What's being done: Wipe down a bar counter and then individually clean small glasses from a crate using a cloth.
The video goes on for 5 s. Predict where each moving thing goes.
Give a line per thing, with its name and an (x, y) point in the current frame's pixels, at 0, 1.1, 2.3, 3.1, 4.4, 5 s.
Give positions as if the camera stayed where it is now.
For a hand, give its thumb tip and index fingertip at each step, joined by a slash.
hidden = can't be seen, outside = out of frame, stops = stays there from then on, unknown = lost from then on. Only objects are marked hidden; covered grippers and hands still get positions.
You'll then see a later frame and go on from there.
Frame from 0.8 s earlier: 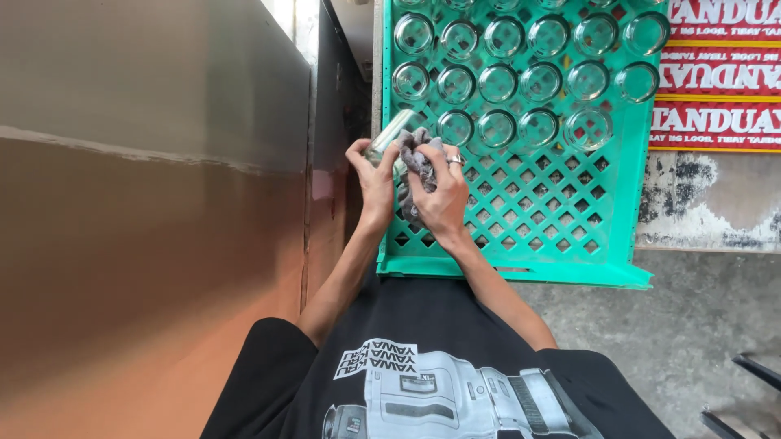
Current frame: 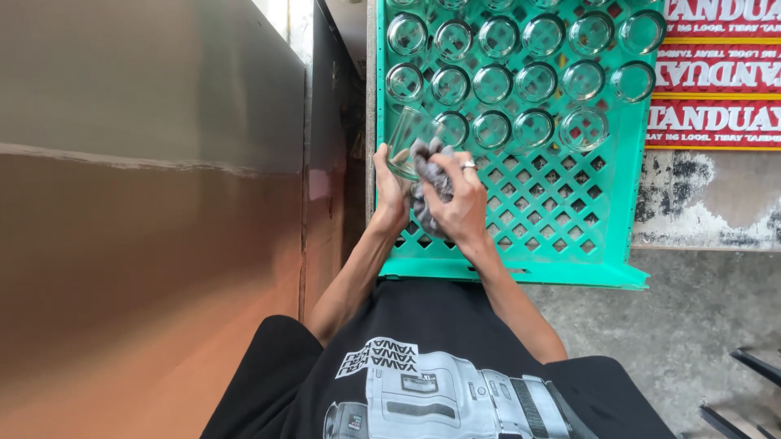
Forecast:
grey cloth: (431, 183) (452, 232) (462, 215) (460, 194) (459, 206) (463, 202)
small clear glass: (450, 129) (450, 129) (450, 129) (431, 168) (423, 182) (436, 192)
left hand: (379, 146)/(412, 149) (421, 149)/(408, 107) (463, 154)/(444, 108) (432, 149)/(442, 140) (412, 153)/(435, 163) (432, 164)/(448, 165)
right hand: (427, 176)/(437, 156) (451, 211)/(456, 199) (461, 191)/(470, 178) (453, 195)/(460, 179) (446, 206)/(453, 194) (449, 213)/(458, 194)

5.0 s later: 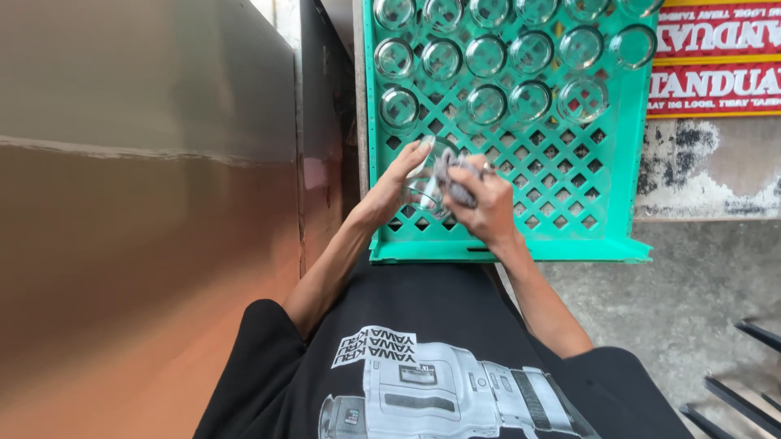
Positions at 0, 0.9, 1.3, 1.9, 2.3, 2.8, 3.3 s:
grey cloth: (455, 183) (462, 155) (454, 176) (457, 159) (463, 158) (450, 165) (453, 165)
left hand: (422, 145)/(439, 145) (410, 144)/(428, 143) (419, 146)/(433, 148) (403, 140)/(438, 152) (409, 147)/(434, 154) (415, 169)/(428, 173) (406, 162)/(428, 170)
right hand: (441, 195)/(450, 175) (452, 152)/(462, 143) (440, 176)/(450, 160) (440, 158)/(450, 148) (451, 153)/(461, 144) (437, 165)/(447, 154) (442, 163)/(452, 155)

